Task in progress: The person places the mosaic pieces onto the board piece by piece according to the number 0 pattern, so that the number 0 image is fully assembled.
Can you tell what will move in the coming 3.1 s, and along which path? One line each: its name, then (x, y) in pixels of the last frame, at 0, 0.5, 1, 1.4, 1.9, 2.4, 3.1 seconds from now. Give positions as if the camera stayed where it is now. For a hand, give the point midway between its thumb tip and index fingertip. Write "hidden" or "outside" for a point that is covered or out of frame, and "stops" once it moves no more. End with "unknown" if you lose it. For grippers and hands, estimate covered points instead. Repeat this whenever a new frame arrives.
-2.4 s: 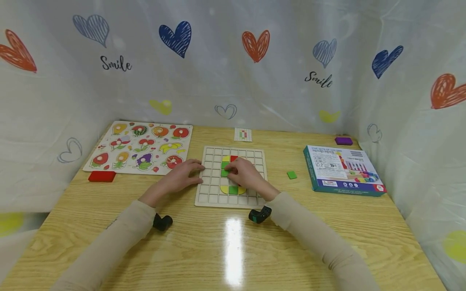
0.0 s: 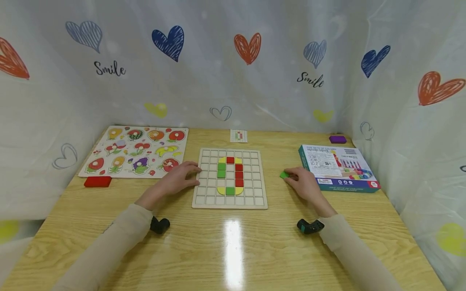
green square mosaic tile: (284, 175) (284, 175) (284, 175) (281, 175) (245, 178) (223, 182) (220, 182)
right hand: (284, 175) (285, 176) (284, 175) (280, 176) (244, 179) (222, 183) (220, 184)

